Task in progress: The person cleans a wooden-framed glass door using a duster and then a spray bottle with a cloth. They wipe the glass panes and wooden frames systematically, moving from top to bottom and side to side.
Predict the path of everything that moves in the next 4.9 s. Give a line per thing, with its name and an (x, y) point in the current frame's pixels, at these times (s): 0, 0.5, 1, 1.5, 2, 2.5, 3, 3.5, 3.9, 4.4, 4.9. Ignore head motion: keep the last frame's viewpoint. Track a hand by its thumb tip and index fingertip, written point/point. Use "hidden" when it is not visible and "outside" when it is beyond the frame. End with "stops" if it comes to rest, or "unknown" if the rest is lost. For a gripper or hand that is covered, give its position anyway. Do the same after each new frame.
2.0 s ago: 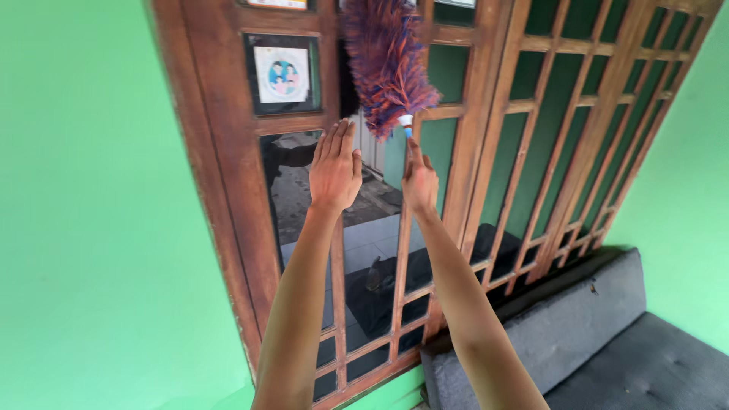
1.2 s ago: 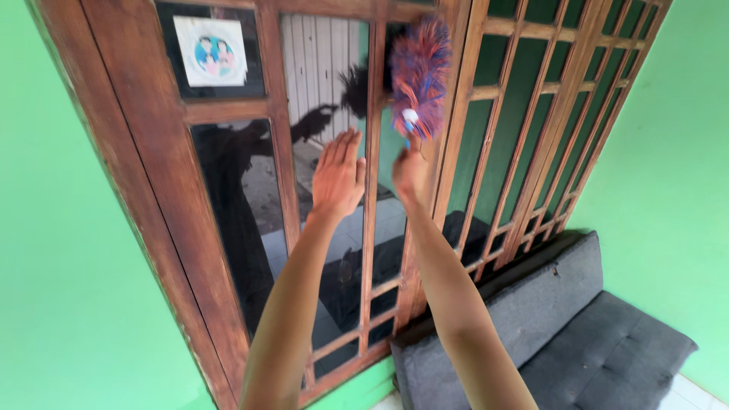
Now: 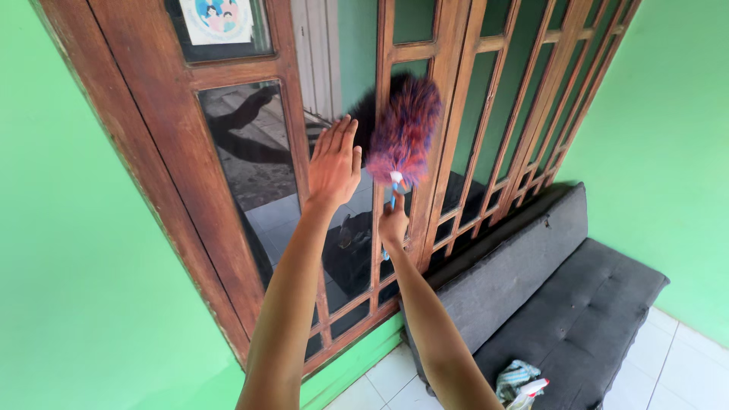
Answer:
purple and red feather duster with blue handle: (401, 148) (399, 169) (388, 133) (399, 183) (395, 263) (401, 250) (404, 263) (408, 265) (379, 258) (382, 237) (358, 132)
left hand: (356, 147)/(353, 120) (361, 171)/(360, 145) (351, 179)/(349, 157) (364, 210)/(363, 191) (357, 239)/(361, 219) (358, 244)/(364, 224) (361, 248)/(367, 229) (359, 258)/(365, 240) (349, 249)/(355, 228) (312, 218)/(315, 196) (285, 220)/(291, 188)
right hand: (390, 206)/(394, 190) (376, 224)/(384, 209) (373, 204)/(382, 186) (383, 230)/(390, 215) (384, 285)/(388, 276) (384, 283)/(390, 277) (394, 294)/(397, 285) (401, 287)/(403, 277) (365, 274)/(370, 265) (366, 266)/(373, 255) (339, 204)/(349, 185)

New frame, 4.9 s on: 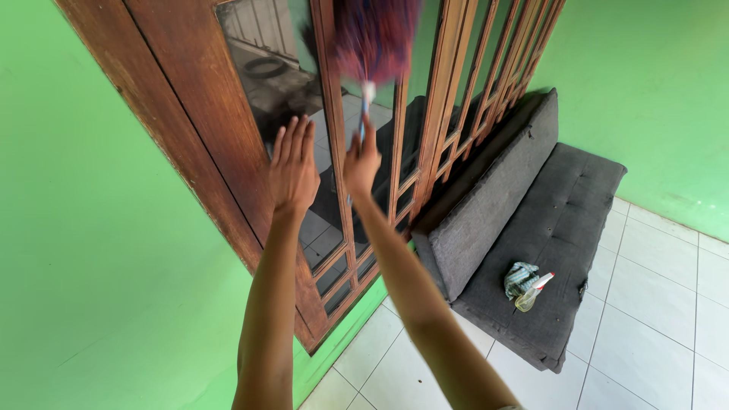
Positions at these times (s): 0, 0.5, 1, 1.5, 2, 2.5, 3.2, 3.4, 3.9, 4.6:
purple and red feather duster with blue handle: (371, 48) (384, 106) (346, 179) (342, 76) (372, 259) (375, 230) (345, 284) (355, 234) (276, 109) (338, 296)
left hand: (304, 160)/(307, 123) (293, 160)/(299, 126) (289, 175)/(293, 144) (302, 191)/(304, 158) (340, 219)/(341, 197) (351, 237)/(354, 214) (320, 246)/(326, 224) (302, 228)/(312, 203) (264, 170)/(250, 139) (264, 244)/(264, 219)
right hand: (357, 135)/(366, 113) (349, 181)/(361, 162) (332, 254)/(338, 235) (337, 156)/(344, 133) (367, 270)/(374, 260) (356, 276)/(363, 262) (350, 292)/(347, 283) (364, 254)/(356, 241) (281, 208)/(287, 175) (332, 340)/(341, 313)

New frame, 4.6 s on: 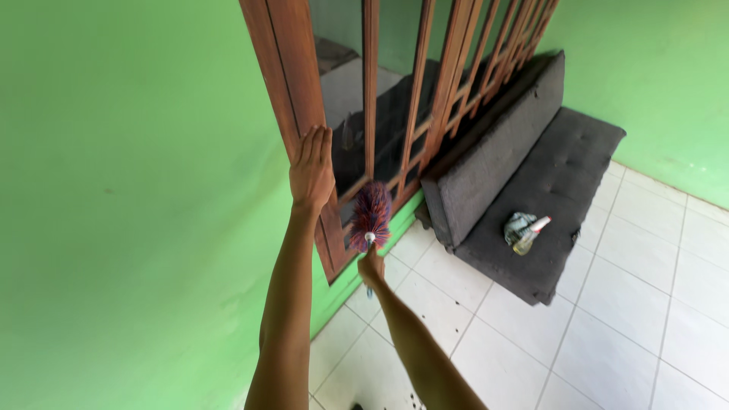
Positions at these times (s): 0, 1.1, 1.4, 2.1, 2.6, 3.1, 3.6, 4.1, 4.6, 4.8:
purple and red feather duster with blue handle: (371, 222) (361, 196) (386, 254) (354, 252) (391, 250) (363, 257) (383, 235) (387, 226) (386, 216) (402, 187)
left hand: (323, 154)/(326, 129) (335, 209)/(338, 185) (337, 211)/(340, 189) (338, 223)/(337, 201) (349, 215)/(349, 196) (368, 212)/(371, 197) (372, 201)/(377, 188) (382, 188)/(387, 176) (389, 185)/(392, 174) (393, 179)/(397, 166)
right hand: (366, 259)/(373, 237) (356, 264)/(360, 248) (372, 270)/(376, 259) (363, 282)/(362, 273) (399, 255)/(401, 250) (373, 264)/(369, 260) (401, 238)/(400, 239) (404, 224)/(403, 226) (386, 222)/(384, 222) (390, 209)/(392, 205)

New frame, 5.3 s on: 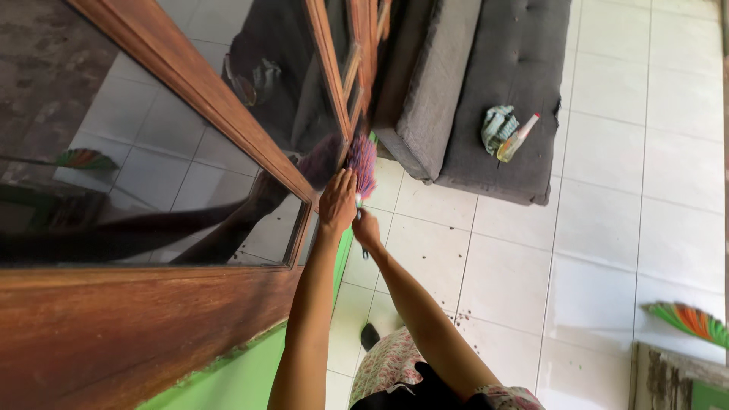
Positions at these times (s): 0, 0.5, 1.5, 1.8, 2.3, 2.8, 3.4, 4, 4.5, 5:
purple and red feather duster with blue handle: (361, 179) (355, 217) (363, 161) (388, 193) (468, 174) (542, 79) outside outside outside outside
left hand: (354, 191)/(351, 172) (350, 188)/(352, 173) (355, 185)/(356, 167) (368, 177)/(371, 159) (456, 127)/(460, 109) (539, 47)/(545, 27) outside outside outside outside
right hand: (357, 217)/(358, 208) (362, 229)/(361, 226) (369, 194)/(364, 188) (403, 209)/(399, 204) (494, 167)/(490, 164) (573, 91)/(569, 88) outside outside outside outside

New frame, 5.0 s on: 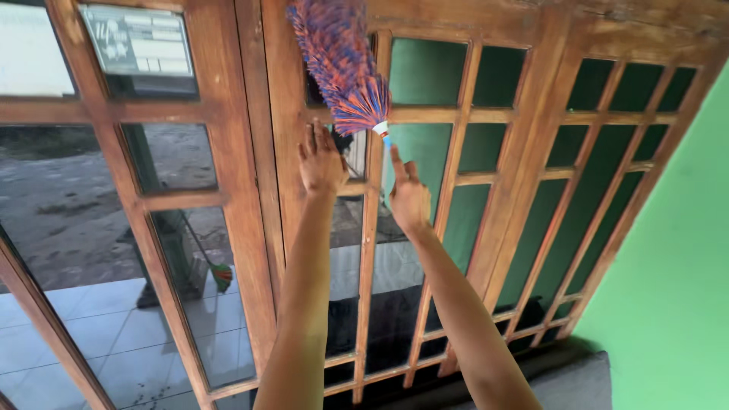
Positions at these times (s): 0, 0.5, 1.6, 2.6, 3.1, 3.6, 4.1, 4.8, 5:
purple and red feather duster with blue handle: (355, 93) (367, 35) (390, 27) outside outside outside (468, 31) (452, 84) (366, 86)
left hand: (339, 157)/(321, 124) (325, 148)/(295, 125) (324, 150)/(286, 128) (316, 100)/(307, 69) (335, 76)/(328, 33) (370, 82)/(365, 44) (397, 104)/(392, 71) (354, 138)/(349, 109) (339, 146)/(331, 116)
right hand: (403, 186)/(397, 149) (405, 133)/(404, 101) (439, 113)/(435, 75) (381, 43)/(376, 2) (459, 24)/(475, 2) (484, 59)/(490, 44) (479, 114)/(485, 81) (422, 161)/(433, 136) (379, 183)/(383, 155)

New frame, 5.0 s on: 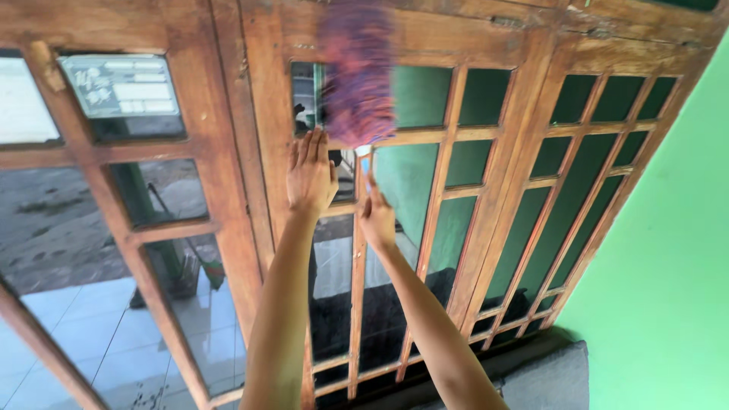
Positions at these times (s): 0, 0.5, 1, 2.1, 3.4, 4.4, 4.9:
purple and red feather duster with blue handle: (359, 100) (360, 130) (357, 130) (445, 146) (461, 180) (458, 146) (469, 139)
left hand: (330, 163)/(322, 132) (321, 179)/(317, 150) (315, 180)/(309, 149) (332, 194)/(330, 164) (379, 190)/(379, 164) (399, 198)/(400, 174) (397, 196)/(398, 173)
right hand: (372, 199)/(375, 172) (360, 198)/(378, 165) (370, 189)/(370, 162) (421, 185)/(434, 160) (460, 222)/(464, 199) (457, 197)/(469, 179) (464, 178)/(471, 159)

